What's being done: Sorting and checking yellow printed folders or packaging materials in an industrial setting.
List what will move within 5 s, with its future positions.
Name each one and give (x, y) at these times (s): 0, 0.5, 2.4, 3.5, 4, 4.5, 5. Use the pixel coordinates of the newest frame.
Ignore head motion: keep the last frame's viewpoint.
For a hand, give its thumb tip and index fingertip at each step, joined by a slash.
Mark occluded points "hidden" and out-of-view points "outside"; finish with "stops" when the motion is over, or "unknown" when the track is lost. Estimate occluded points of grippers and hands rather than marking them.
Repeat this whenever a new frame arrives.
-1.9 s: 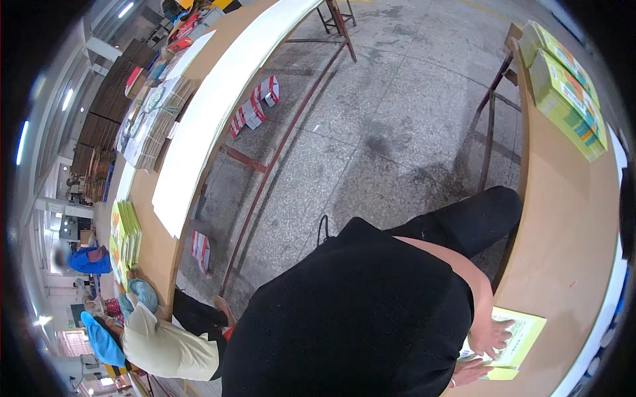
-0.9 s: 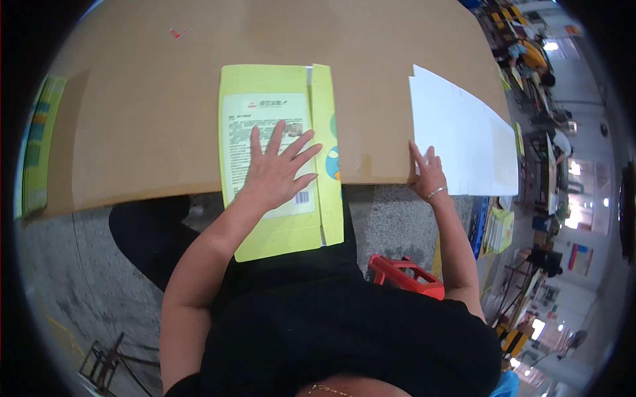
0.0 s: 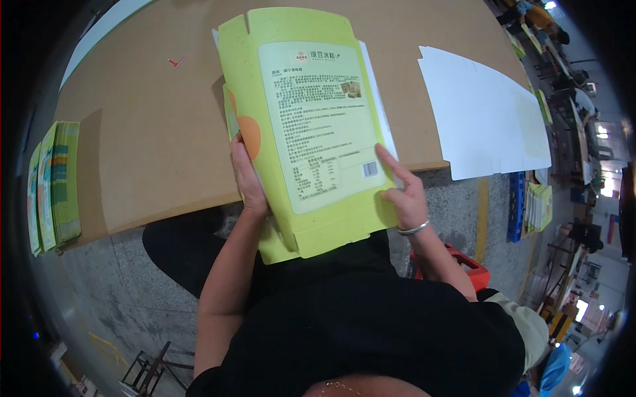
yellow-green printed carton blank: (310, 134) (305, 140) (273, 170) (273, 170) (273, 170) hidden hidden
yellow-green printed carton blank: hidden hidden (469, 111) (349, 111) (307, 138) (274, 160) (287, 162)
left hand: (254, 145)/(264, 132) (273, 146)/(258, 125) (334, 166)/(318, 125) (336, 164)/(320, 121) (271, 133)/(258, 118) (247, 164)/(227, 135) (301, 138)/(289, 113)
right hand: (388, 196)/(380, 148) (370, 205)/(360, 154) (431, 158)/(436, 122) (459, 148)/(432, 78) (387, 172)/(378, 130) (333, 196)/(324, 154) (379, 141)/(390, 122)

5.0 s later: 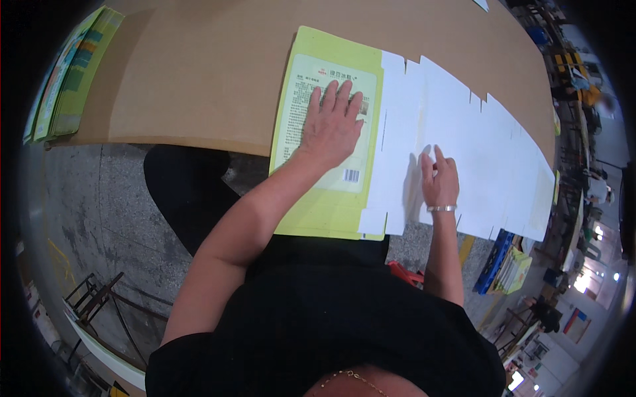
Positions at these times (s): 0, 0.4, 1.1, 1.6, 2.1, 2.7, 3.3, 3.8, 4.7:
yellow-green printed carton blank: (477, 159) (477, 159) (477, 160) (485, 160) (390, 136) (344, 134) (341, 136) (335, 134) (344, 141)
left hand: (358, 122)/(358, 95) (372, 126)/(375, 95) (376, 142)/(373, 102) (379, 143)/(375, 103) (356, 132)/(360, 104) (303, 102)/(289, 73) (355, 118)/(348, 87) (316, 107)/(288, 71) (377, 165)/(382, 122)
right hand: (424, 158)/(438, 147) (372, 163)/(371, 141) (457, 216)/(451, 220) (429, 199)/(425, 162) (417, 194)/(420, 154) (365, 201)/(374, 154) (423, 137)/(416, 110) (368, 129)/(376, 102) (409, 137)/(423, 108)

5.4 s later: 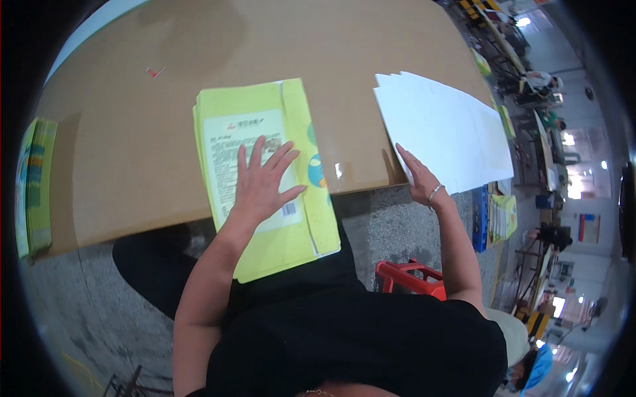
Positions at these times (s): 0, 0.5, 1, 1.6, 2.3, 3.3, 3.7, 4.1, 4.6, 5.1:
yellow-green printed carton blank: (442, 131) (452, 125) (299, 150) (284, 156) (269, 179) (263, 185) (268, 178) stops
yellow-green printed carton blank: hidden (404, 143) (404, 143) (404, 143) (404, 143) (404, 143) (380, 143) (394, 143) (393, 140) (297, 160)
left hand: (302, 189)/(296, 157) (295, 193)/(290, 159) (238, 156)/(253, 149) (251, 162)/(219, 132) (281, 168)/(270, 140) (303, 172)/(292, 140) (299, 182)/(285, 142) (295, 177)/(281, 141) (296, 179)/(280, 145) (232, 149)/(280, 132)
right hand: (413, 184)/(397, 147) (408, 165)/(386, 125) (343, 197)/(334, 161) (317, 203)/(325, 162) (347, 163)/(353, 147) (305, 207)/(312, 179) (389, 200)/(382, 203) (417, 198)/(432, 195) (376, 202)/(351, 164) (337, 198)/(339, 168)

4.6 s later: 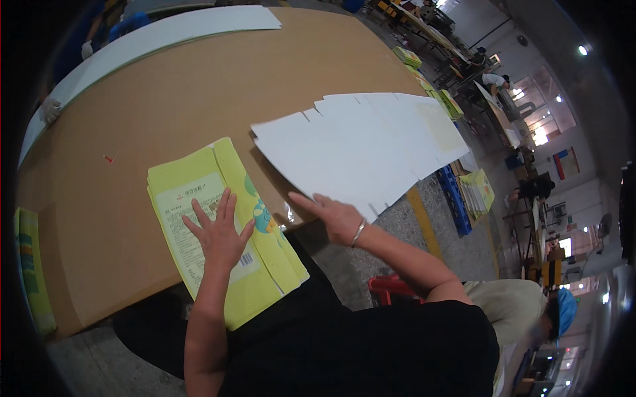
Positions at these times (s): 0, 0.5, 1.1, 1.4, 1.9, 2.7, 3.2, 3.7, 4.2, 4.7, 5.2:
yellow-green printed carton blank: (338, 159) (254, 205) (230, 221) (242, 212) (230, 218) (224, 229) (224, 229) (224, 229) hidden hidden hidden
yellow-green printed carton blank: hidden (368, 145) (368, 145) (368, 145) (368, 145) (326, 165) (303, 161) (247, 203) (224, 225) stops
yellow-green printed carton blank: hidden hidden hidden hidden hidden (368, 142) (368, 142) (368, 142) (368, 142) (368, 142) (386, 129)
left hand: (253, 223)/(231, 195) (189, 209)/(228, 183) (187, 218)/(170, 208) (235, 202)/(221, 185) (247, 202)/(234, 178) (252, 211)/(232, 184) (257, 213)/(235, 186) (208, 202)/(198, 192) (203, 218)/(194, 197) (229, 206)/(216, 189) (261, 214)/(240, 184)
right hand: (332, 223)/(296, 194) (293, 230)/(288, 201) (262, 257)/(259, 222) (283, 233)/(274, 208) (259, 224)/(255, 196) (333, 233)/(310, 191) (370, 183)/(340, 147) (287, 230)/(283, 197) (258, 255)/(247, 221) (272, 218)/(260, 199) (357, 155)/(376, 136)

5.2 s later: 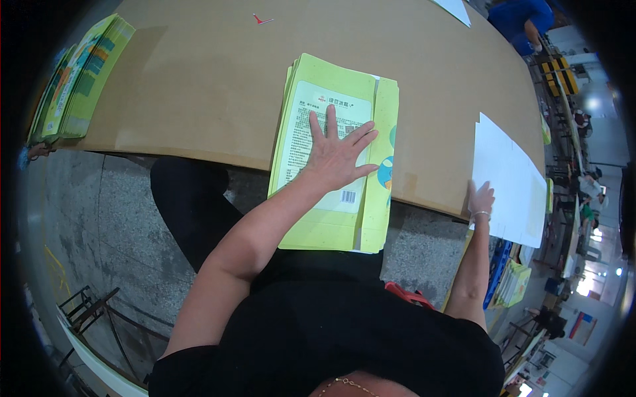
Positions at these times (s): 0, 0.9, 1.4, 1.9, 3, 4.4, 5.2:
yellow-green printed carton blank: (509, 181) (376, 146) (340, 149) (345, 158) (335, 162) hidden hidden
yellow-green printed carton blank: hidden (505, 185) (505, 185) (505, 185) (494, 182) (338, 152) (331, 156)
yellow-green printed carton blank: hidden hidden hidden hidden hidden (509, 183) (498, 157)
left hand: (377, 168)/(376, 131) (356, 154)/(360, 123) (314, 123)/(309, 98) (359, 143)/(358, 117) (372, 168)/(371, 131) (349, 140)/(348, 114) (382, 166)/(379, 129)
right hand: (468, 180)/(490, 177) (401, 211)/(410, 173) (360, 214)/(372, 177) (409, 187)/(418, 161) (442, 209)/(440, 166) (420, 181)/(430, 163) (470, 177)/(488, 170)

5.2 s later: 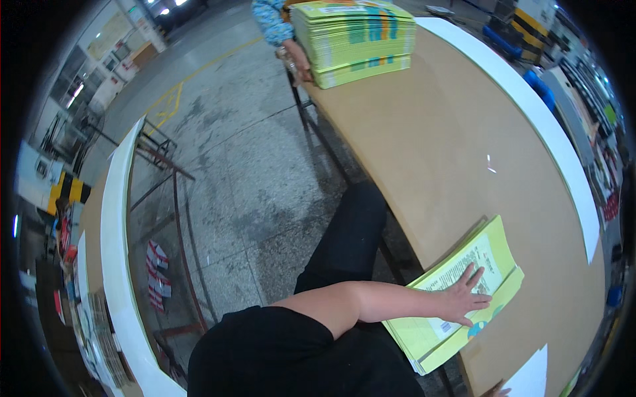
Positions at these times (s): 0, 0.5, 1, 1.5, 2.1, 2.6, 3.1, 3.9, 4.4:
yellow-green printed carton blank: (529, 377) (514, 346) (481, 290) (470, 301) (466, 300) (456, 294) (453, 284) stops
yellow-green printed carton blank: hidden hidden hidden (525, 391) (525, 391) (525, 391) (518, 378) (489, 310) (458, 299)
left hand: (468, 326)/(487, 301) (476, 322)/(491, 301) (483, 305)/(494, 280) (476, 262)/(474, 248) (471, 302)/(482, 278) (470, 314)/(485, 295) (463, 323)/(482, 297) (486, 301)/(494, 280) (484, 273)/(488, 245)

